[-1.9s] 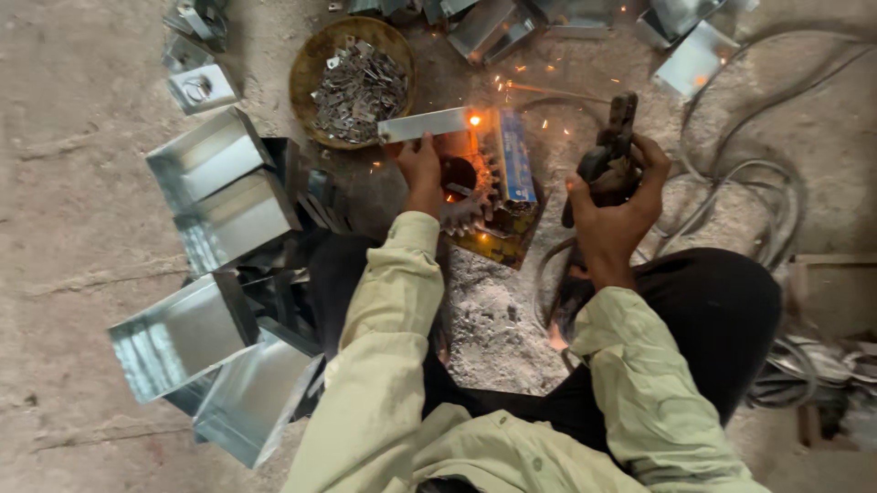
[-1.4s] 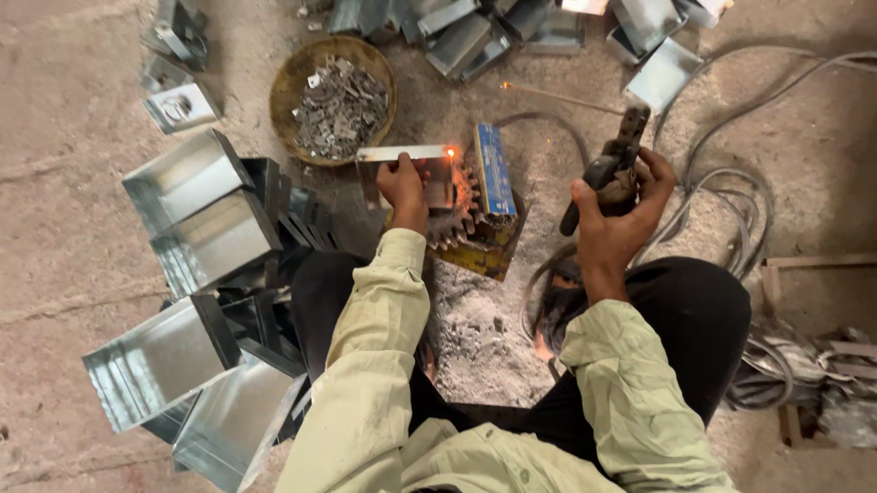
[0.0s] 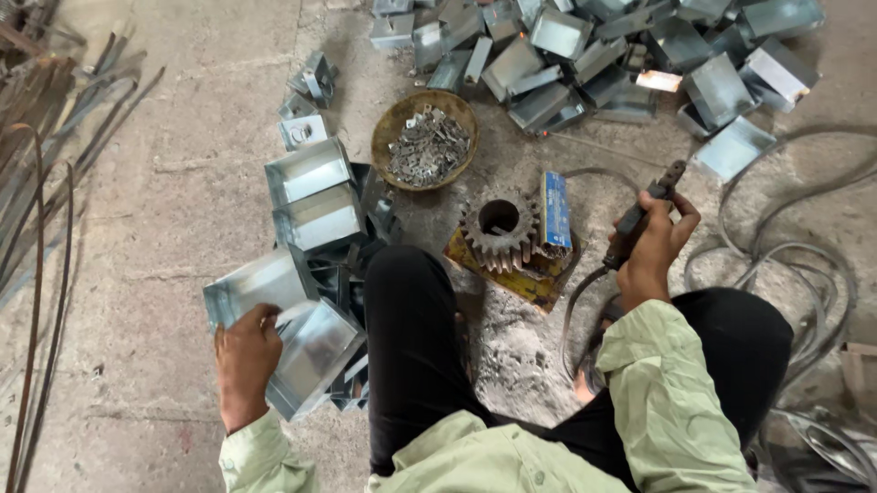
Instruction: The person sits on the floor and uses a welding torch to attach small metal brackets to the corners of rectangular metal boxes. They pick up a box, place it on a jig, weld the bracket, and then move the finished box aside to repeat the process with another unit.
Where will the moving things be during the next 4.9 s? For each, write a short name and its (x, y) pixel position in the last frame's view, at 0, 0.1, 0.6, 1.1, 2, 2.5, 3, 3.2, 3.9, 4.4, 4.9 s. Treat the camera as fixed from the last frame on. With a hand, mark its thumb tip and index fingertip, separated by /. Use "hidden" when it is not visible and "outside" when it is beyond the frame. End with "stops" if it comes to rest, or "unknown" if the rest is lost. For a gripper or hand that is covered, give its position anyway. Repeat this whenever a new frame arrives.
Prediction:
black welding electrode holder with rod: (641, 216) (643, 214) (637, 213) (611, 211) (583, 221) (585, 222) (586, 222) (586, 222) (583, 222) (583, 221) (602, 216)
rectangular galvanized metal box: (258, 290) (260, 282) (401, 223) (497, 199) (501, 186) (499, 177) (492, 171) stops
left hand: (272, 317)/(277, 310) (275, 305)/(274, 307) (412, 263)/(359, 215) (498, 212)/(506, 180) (479, 196)/(493, 174) (488, 173)/(489, 147) (462, 155)/(459, 137) (463, 157)/(459, 140) (460, 156)/(458, 141) (458, 157)/(457, 140) (395, 137)/(392, 133)
right hand: (647, 194)/(671, 193) (648, 196)/(673, 194) (638, 194)/(667, 191) (579, 216)/(620, 200) (556, 232)/(592, 205) (557, 233)/(593, 205) (558, 233)/(594, 206) (557, 234)/(590, 213) (557, 234)/(590, 205) (557, 235)/(589, 209) (567, 225)/(606, 202)

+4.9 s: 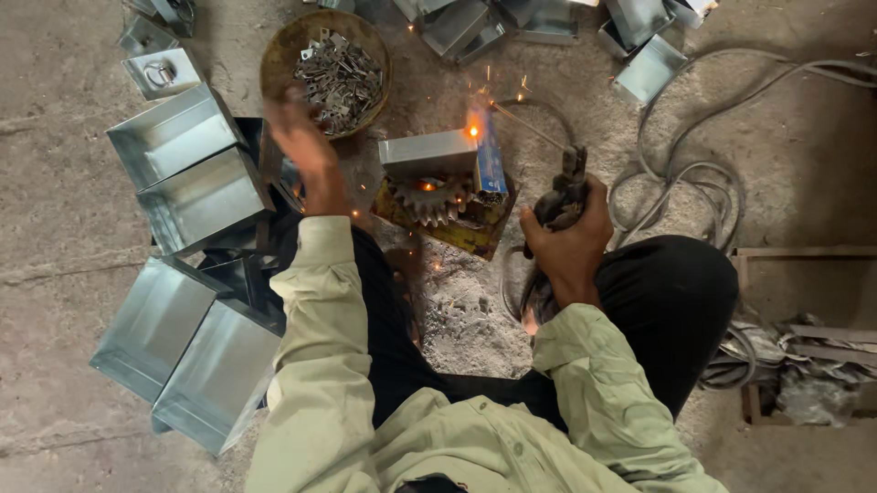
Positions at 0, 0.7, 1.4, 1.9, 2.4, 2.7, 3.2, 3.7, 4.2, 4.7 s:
black welding electrode holder with rod: (563, 196) (545, 205) (525, 207) (532, 203) (541, 199) (541, 196) (544, 193) (550, 189) stops
rectangular galvanized metal box: (428, 153) (417, 125) (414, 135) (418, 133) (417, 137) (416, 136) (420, 138) (414, 134) (413, 148) (423, 157)
left hand: (295, 94)/(290, 86) (416, 133)/(411, 132) (415, 137)/(420, 142) (419, 136)/(417, 144) (419, 137)/(412, 149) (418, 135)/(412, 146) (421, 132)/(416, 144) (420, 136)/(418, 142) (427, 142)/(422, 134) (432, 145)/(435, 140)
right hand: (524, 207)/(568, 179) (512, 216)/(556, 186) (497, 223)/(537, 185) (504, 215)/(538, 186) (511, 213)/(545, 182) (510, 213)/(542, 185) (514, 209)/(540, 181) (515, 206)/(546, 180) (518, 206)/(555, 181) (519, 207)/(557, 181)

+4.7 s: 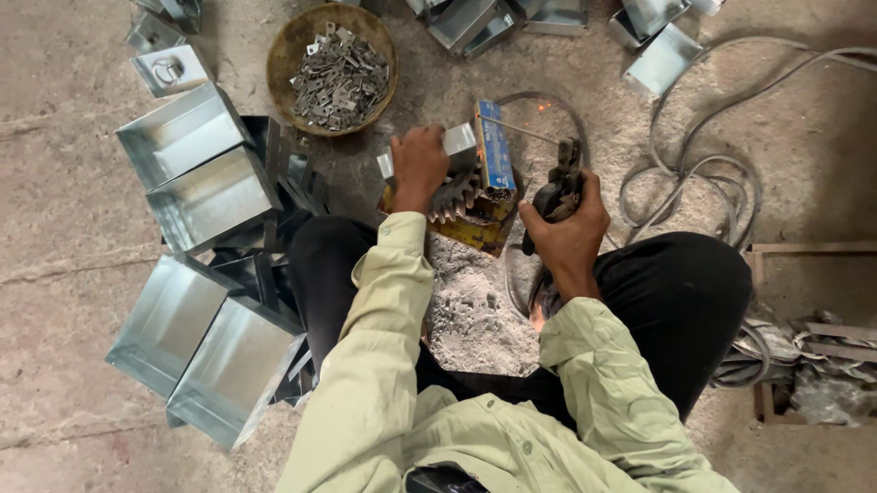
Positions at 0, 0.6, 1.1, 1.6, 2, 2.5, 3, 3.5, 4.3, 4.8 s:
black welding electrode holder with rod: (559, 189) (543, 194) (537, 190) (532, 192) (532, 192) (534, 192) (547, 184) (542, 188) (524, 188) (539, 182)
rectangular galvanized metal box: (428, 153) (441, 157) (430, 157) (430, 157) (430, 157) (430, 157) (431, 147) (417, 115) (414, 129) (414, 129)
left hand: (437, 141)/(440, 136) (426, 135)/(427, 109) (362, 101)/(360, 86) (367, 103)/(365, 89) (368, 103)/(367, 90) (369, 101)/(368, 86) (443, 161)/(429, 116) (418, 128)/(412, 116) (422, 134)/(414, 129) (415, 133)/(418, 137)
right hand: (524, 203)/(562, 177) (514, 210)/(553, 177) (507, 205)/(547, 171) (504, 207)/(543, 172) (504, 207)/(540, 174) (508, 210)/(540, 177) (515, 197)/(553, 171) (511, 202)/(549, 175) (497, 210)/(533, 172) (509, 197)/(543, 171)

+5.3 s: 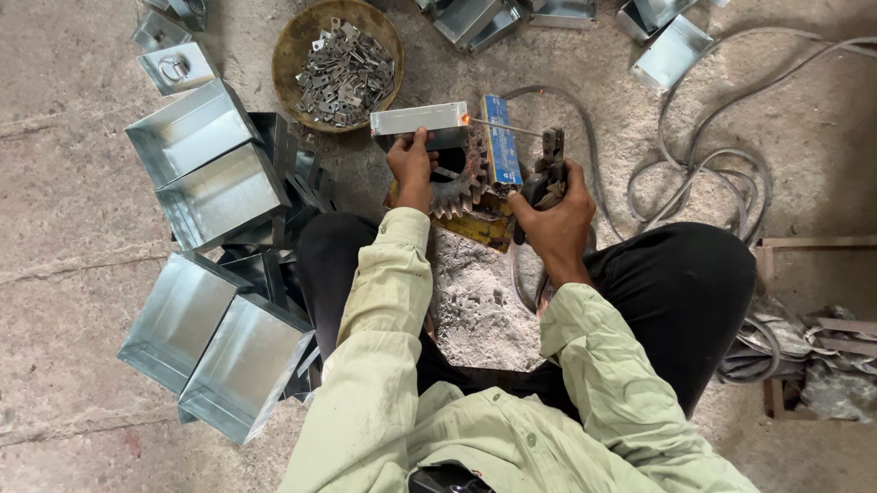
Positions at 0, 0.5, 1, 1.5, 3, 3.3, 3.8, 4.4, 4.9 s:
black welding electrode holder with rod: (545, 178) (550, 176) (557, 175) (548, 175) (591, 174) (592, 170) (577, 179) (584, 172) (555, 177)
rectangular galvanized metal box: (419, 126) (422, 128) (419, 125) (419, 126) hidden outside hidden hidden hidden
rectangular galvanized metal box: (244, 366) (244, 366) (244, 366) (244, 366) (244, 366) (244, 366) (262, 353) (453, 150) (456, 131)
left hand: (422, 128)/(425, 133) (425, 131)/(428, 134) (425, 132)/(427, 133) (423, 129)/(425, 133) outside (432, 137)/(376, 75) (309, 372)/(301, 360) (465, 170)/(459, 119) (453, 153)/(450, 107)
right hand: (516, 194)/(549, 167) (519, 194)/(543, 169) (523, 191)/(553, 166) (519, 190)/(548, 165) (554, 179)/(593, 167) (554, 177)/(591, 163) (545, 188)/(581, 172) (546, 180)/(590, 159) (527, 191)/(570, 155)

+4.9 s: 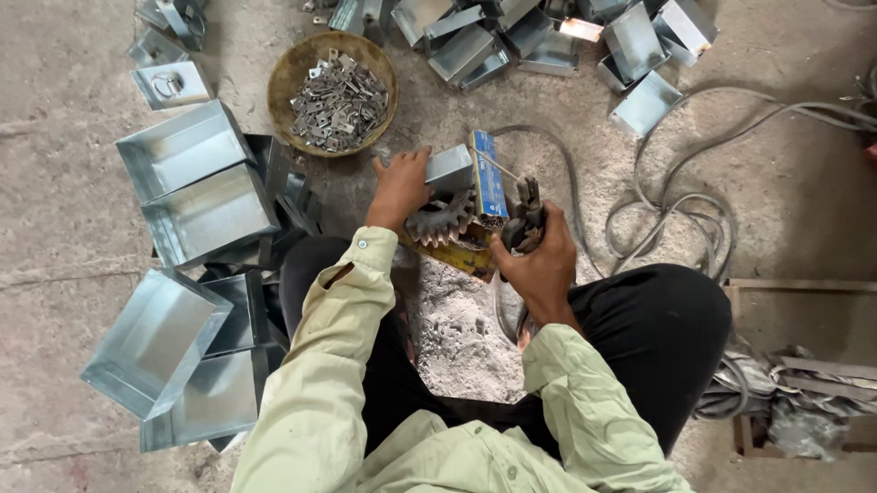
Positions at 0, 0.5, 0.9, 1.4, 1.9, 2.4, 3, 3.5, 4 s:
black welding electrode holder with rod: (523, 223) (521, 215) (518, 219) (515, 218) (540, 212) (530, 217) (523, 224) (538, 215) (535, 213)
left hand: (429, 192)/(428, 148) (414, 153)/(397, 111) (381, 129)/(366, 109) (379, 128)/(364, 109) (427, 162)/(405, 137) (423, 155)/(423, 157) (421, 162)/(429, 163) stops

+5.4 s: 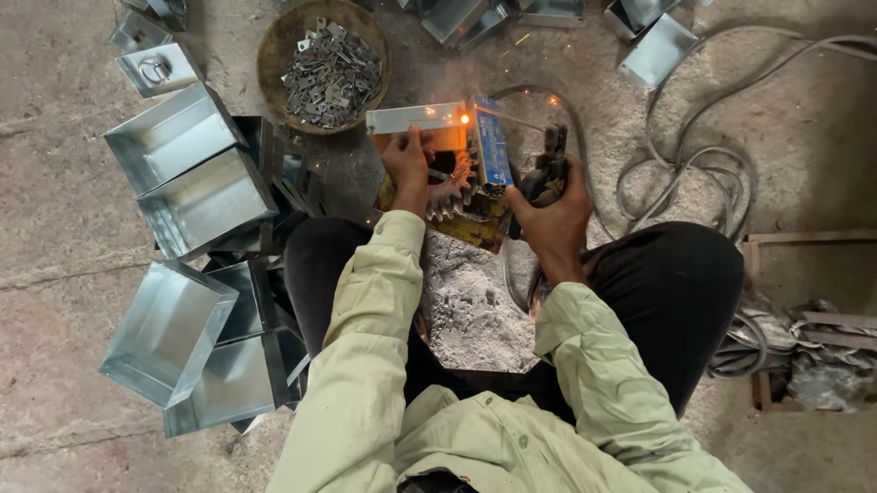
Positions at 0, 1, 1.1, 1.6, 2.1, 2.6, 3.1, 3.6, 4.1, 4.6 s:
black welding electrode holder with rod: (545, 174) (545, 175) (545, 174) (530, 180) (529, 178) (524, 179) (528, 178) (547, 175) (533, 185) (526, 180)
rectangular galvanized metal box: (417, 127) (416, 140) (426, 142) (438, 140) (431, 145) (431, 145) (431, 145) (444, 136) (418, 123) (419, 120)
left hand: (414, 125)/(424, 132) (424, 136)/(431, 119) (430, 133)/(437, 118) (420, 108)/(420, 89) (372, 105)/(364, 91) (375, 109)/(370, 99) (372, 103)/(363, 89) (447, 147)/(437, 119) (415, 122)/(412, 123) (417, 117)/(420, 126)

